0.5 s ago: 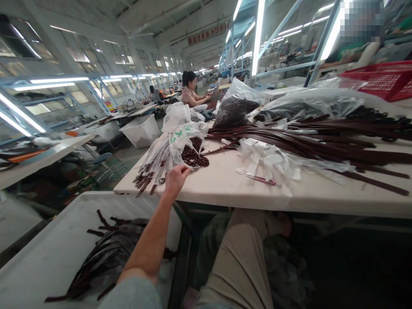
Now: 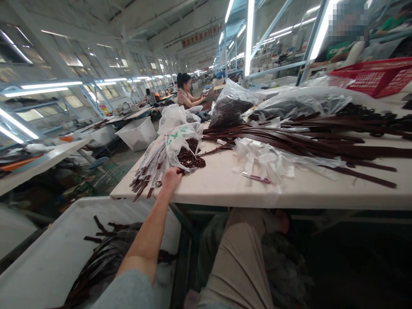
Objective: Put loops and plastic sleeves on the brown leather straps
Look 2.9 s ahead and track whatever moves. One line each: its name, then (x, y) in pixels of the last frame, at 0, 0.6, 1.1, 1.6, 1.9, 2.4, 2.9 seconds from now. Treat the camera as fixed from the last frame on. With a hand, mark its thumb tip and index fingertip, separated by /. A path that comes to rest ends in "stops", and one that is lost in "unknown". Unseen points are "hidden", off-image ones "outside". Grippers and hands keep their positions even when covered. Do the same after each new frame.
small brown leather loop: (181, 172) (238, 216) (301, 284) outside outside outside outside
left hand: (181, 174)/(181, 173) (239, 221)/(235, 218) (308, 301)/(295, 288) outside outside outside outside

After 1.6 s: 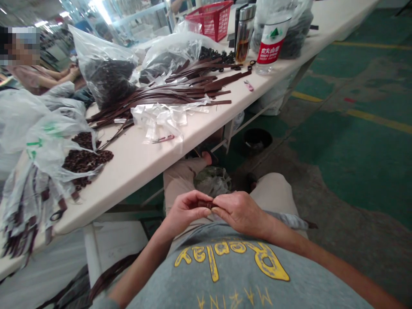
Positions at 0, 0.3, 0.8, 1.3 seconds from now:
brown leather strap in plastic sleeve: (257, 215) (257, 213) (260, 221) (247, 225)
right hand: (212, 207)/(219, 213) (216, 210)/(217, 206) (213, 214)/(221, 216) (218, 220)/(226, 219)

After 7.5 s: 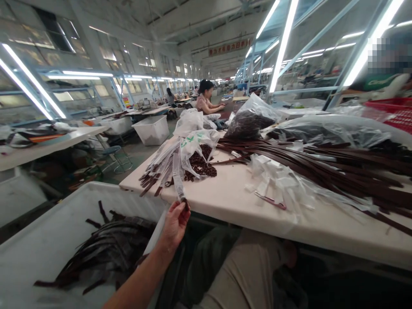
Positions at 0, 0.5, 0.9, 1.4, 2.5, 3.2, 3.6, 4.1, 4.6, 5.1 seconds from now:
brown leather strap in plastic sleeve: (178, 174) (205, 227) (207, 229) (238, 278) (267, 290) outside outside outside outside outside
left hand: (184, 205)/(181, 204) (236, 288)/(238, 280) outside/(252, 301) (224, 242)/(229, 243) (250, 245)/(248, 234) (281, 292)/(280, 290) outside outside outside outside

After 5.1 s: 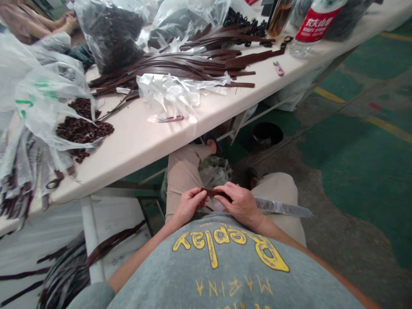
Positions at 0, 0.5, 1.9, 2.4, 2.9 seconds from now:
small brown leather loop: hidden hidden hidden (113, 125) (133, 125)
left hand: (209, 193)/(208, 199) (213, 197)/(211, 202) (126, 142)/(134, 148) (114, 127)/(117, 128) (135, 129)/(134, 125)

